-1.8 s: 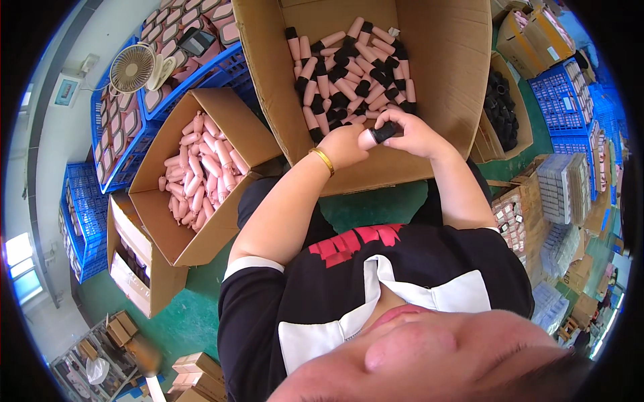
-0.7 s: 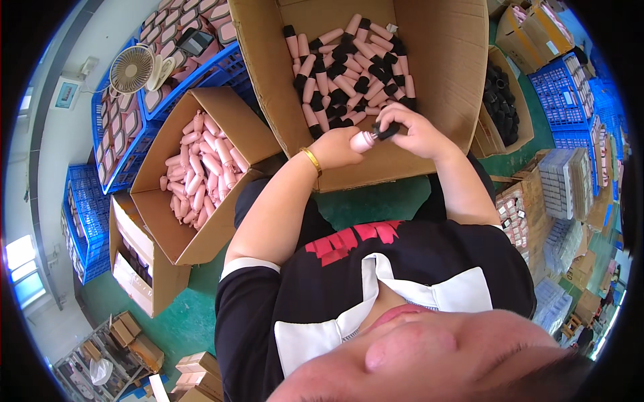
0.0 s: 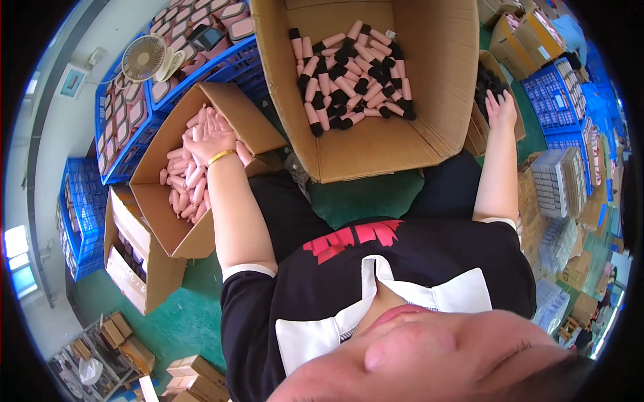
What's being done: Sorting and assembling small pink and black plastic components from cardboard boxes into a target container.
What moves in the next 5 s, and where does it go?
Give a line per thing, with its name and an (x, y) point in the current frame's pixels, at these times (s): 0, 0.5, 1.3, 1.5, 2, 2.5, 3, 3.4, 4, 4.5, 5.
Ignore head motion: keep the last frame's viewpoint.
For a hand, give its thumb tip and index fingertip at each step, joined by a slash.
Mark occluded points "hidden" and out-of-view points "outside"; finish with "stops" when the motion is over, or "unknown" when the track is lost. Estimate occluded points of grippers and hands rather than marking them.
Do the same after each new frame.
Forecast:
left hand: (184, 132)/(201, 111) (308, 101)/(328, 106) (361, 117)/(360, 121) (366, 116)/(358, 117) (353, 125)/(344, 118) (359, 136)/(352, 126) (360, 150)/(356, 146) (355, 140)/(350, 130) (355, 150)/(354, 145) (352, 141)/(348, 135) (359, 137)/(354, 130)
right hand: (500, 89)/(497, 89) (349, 123)/(343, 107) (364, 115)/(369, 111) (374, 116)/(377, 109) (353, 137)/(358, 129) (359, 115)/(362, 125) (363, 121)/(364, 124) (355, 117)/(357, 126) (362, 140)/(359, 124) (363, 140)/(359, 127) (373, 135)/(369, 124)

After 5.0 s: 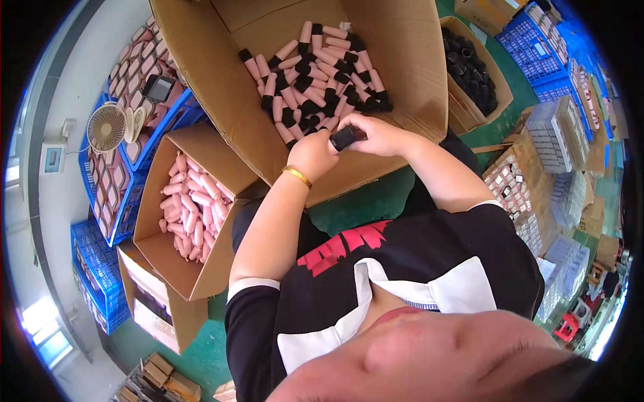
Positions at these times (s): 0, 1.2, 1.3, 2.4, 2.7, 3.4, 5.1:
pink plastic bottle: (327, 149) (335, 153) (334, 154) (330, 176) (331, 167) (323, 179) (330, 162)
black plastic cap: (343, 138) (349, 144) (349, 144) (352, 164) (350, 159) (345, 166) (357, 145)
left hand: (335, 150)/(329, 143) (340, 161)/(334, 152) (341, 165)/(335, 156) (345, 190)/(343, 183) (344, 180)/(339, 172) (342, 198)/(341, 189) (341, 178)/(329, 163)
right hand: (348, 147)/(342, 134) (341, 144)/(344, 147) (343, 147)/(344, 146) (349, 172)/(346, 158) (354, 169)/(344, 155) (352, 178)/(340, 162) (350, 137)/(348, 143)

